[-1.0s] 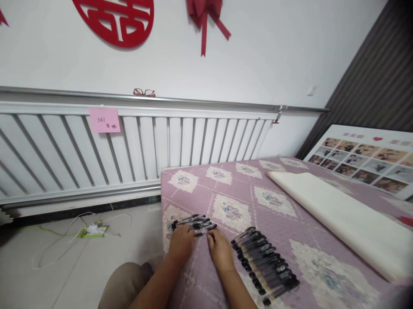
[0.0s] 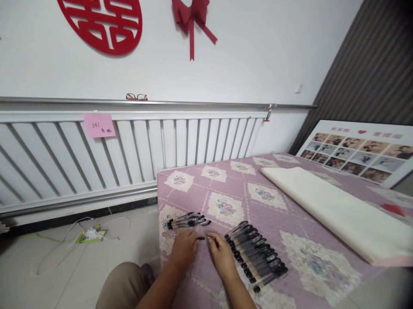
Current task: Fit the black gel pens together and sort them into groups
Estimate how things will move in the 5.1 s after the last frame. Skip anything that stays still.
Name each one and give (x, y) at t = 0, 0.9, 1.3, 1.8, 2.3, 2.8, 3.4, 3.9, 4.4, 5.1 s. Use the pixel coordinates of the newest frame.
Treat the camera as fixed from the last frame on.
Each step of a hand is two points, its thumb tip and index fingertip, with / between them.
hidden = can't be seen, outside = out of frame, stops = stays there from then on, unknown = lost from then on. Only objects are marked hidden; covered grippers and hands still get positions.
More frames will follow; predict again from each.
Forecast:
right hand: (210, 239)/(206, 235) (207, 241)/(205, 240) (207, 242)/(205, 241) (206, 241)/(204, 242) (206, 241)/(204, 242) (208, 240)/(206, 237) (208, 239)/(206, 241) (208, 237)/(207, 244) (206, 239)/(207, 247) (207, 240)/(206, 241)

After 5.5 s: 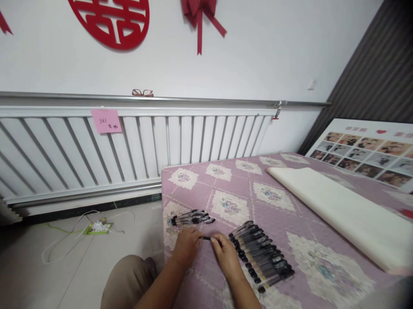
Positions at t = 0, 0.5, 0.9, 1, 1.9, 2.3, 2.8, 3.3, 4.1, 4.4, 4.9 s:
black gel pen: (202, 238) (203, 238) (202, 238) (202, 238) (202, 238) (203, 239) (193, 228) (192, 228) (199, 234) (201, 236) (203, 239)
clear pen cap with black clip: (210, 221) (210, 221) (210, 221) (210, 221) (210, 221) (210, 221) (209, 221) (208, 230) (220, 245) (221, 245) (217, 244)
small silver pen tip: hidden (213, 239) (212, 239) (213, 239) (212, 239) (209, 235) (206, 229) (202, 224) (210, 236) (211, 240) hidden
left hand: (200, 238)/(204, 237) (200, 237)/(204, 237) (200, 237)/(204, 237) (199, 237)/(204, 237) (199, 237)/(204, 237) (201, 239)/(205, 236) (194, 230)/(198, 226) (194, 229)/(198, 226) (196, 235)/(203, 232) (196, 236)/(205, 235) (200, 240)/(206, 235)
right hand: (212, 238)/(210, 240) (212, 239)/(210, 238) (212, 239)/(210, 238) (212, 239)/(210, 237) (211, 239)/(210, 240) (212, 238)/(210, 242) (210, 231)/(212, 217) (208, 233)/(206, 229) (216, 243)/(216, 240) (215, 244)/(214, 240) (215, 245)/(212, 241)

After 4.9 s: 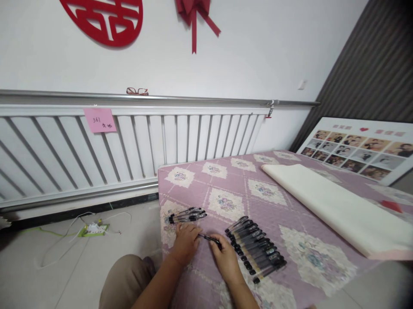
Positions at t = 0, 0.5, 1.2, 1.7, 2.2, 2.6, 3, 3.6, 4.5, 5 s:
black gel pen: (201, 235) (202, 239) (203, 237) (201, 230) (226, 227) (238, 225) stops
black gel pen: hidden hidden hidden hidden hidden hidden hidden (189, 216) (189, 229) (189, 227)
clear pen cap with black clip: (214, 239) (213, 241) (216, 240) (213, 230) (239, 224) (246, 221) stops
left hand: (197, 236)/(203, 231) (200, 239)/(204, 240) (198, 237)/(203, 234) (195, 233)/(200, 231) (223, 232)/(224, 232) (243, 231)/(240, 232) (244, 237)/(242, 235) (201, 221)/(202, 221) (189, 229)/(189, 230) (188, 229)/(189, 228)
right hand: (212, 241)/(209, 237) (210, 242)/(206, 239) (213, 240)/(210, 236) (219, 248)/(217, 240) (222, 253)/(216, 253) (223, 253)/(217, 249) (225, 252)/(218, 246) (221, 252)/(217, 255) (216, 253)/(212, 252) (201, 221)/(200, 210)

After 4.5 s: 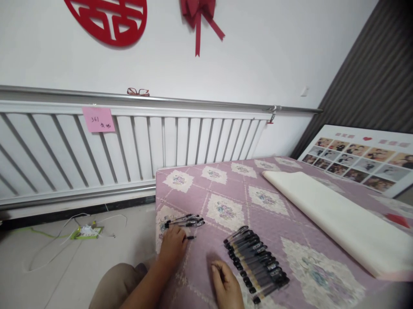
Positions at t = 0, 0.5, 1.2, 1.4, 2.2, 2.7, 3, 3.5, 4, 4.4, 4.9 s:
black gel pen: (185, 238) (185, 235) (186, 236) (186, 235) (186, 236) (187, 236) (187, 237) (191, 241) (192, 244) (194, 245) (195, 247)
small silver pen tip: hidden hidden hidden hidden hidden (205, 227) (203, 235) (211, 244) (207, 246) stops
left hand: (185, 238)/(185, 239) (184, 238)/(185, 237) (184, 238)/(186, 237) (184, 237)/(186, 237) (185, 237)/(187, 237) (185, 237)/(186, 238) (186, 238)/(187, 238) (189, 244)/(192, 244) (191, 246)/(196, 245) (192, 247)/(196, 246) (194, 249)/(198, 247)
right hand: (213, 267)/(209, 265) (198, 229)/(198, 218) (203, 221)/(200, 220) (201, 222)/(199, 222) (202, 224)/(200, 225) (208, 225)/(206, 227) (205, 242)/(201, 234) (211, 243)/(210, 240) (208, 243)/(207, 242) (204, 245)/(204, 243) (202, 245)/(201, 248)

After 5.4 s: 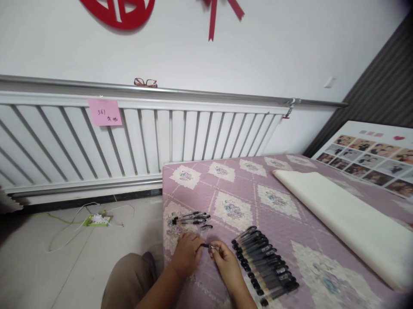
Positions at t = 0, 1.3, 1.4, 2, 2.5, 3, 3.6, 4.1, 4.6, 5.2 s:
black gel pen: (203, 245) (202, 245) (202, 245) (203, 245) (202, 244) (202, 244) (203, 244) (203, 242) (203, 244) (198, 235)
small silver pen tip: (212, 247) hidden hidden hidden hidden (211, 245) hidden hidden hidden (209, 230)
left hand: (201, 247)/(206, 245) (201, 244)/(204, 245) (201, 244)/(204, 245) (201, 244)/(205, 245) (200, 242)/(205, 243) (200, 243)/(205, 243) (200, 243)/(206, 243) (199, 242)/(204, 240) (199, 243)/(202, 245) (196, 238)/(199, 237)

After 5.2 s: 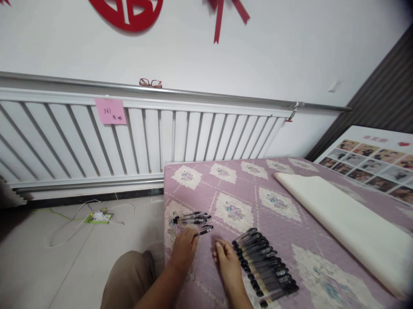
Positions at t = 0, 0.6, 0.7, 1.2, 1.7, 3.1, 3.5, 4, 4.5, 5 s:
black gel pen: (199, 234) (195, 230) (195, 230) (197, 235) (202, 241) (205, 247) (205, 246) (207, 246) (202, 239) (203, 248)
clear pen cap with black clip: (208, 227) (207, 229) (206, 232) (219, 241) (225, 245) (216, 248) (216, 248) (219, 247) (213, 239) (215, 249)
small silver pen tip: (210, 230) (209, 231) (209, 231) (209, 232) (215, 242) hidden hidden hidden hidden hidden
left hand: (197, 237)/(200, 237) (193, 232)/(196, 231) (193, 232)/(196, 232) (195, 237)/(199, 235) (195, 245)/(203, 241) (201, 246)/(208, 245) (202, 245)/(205, 248) (202, 245)/(206, 246) (198, 242)/(203, 239) (200, 250)/(203, 250)
right hand: (217, 242)/(213, 243) (208, 234)/(206, 225) (208, 236)/(205, 228) (220, 243)/(219, 239) (223, 244)/(221, 243) (214, 248)/(211, 245) (215, 248)/(212, 246) (215, 246)/(214, 239) (220, 254)/(219, 244) (223, 274)/(218, 270)

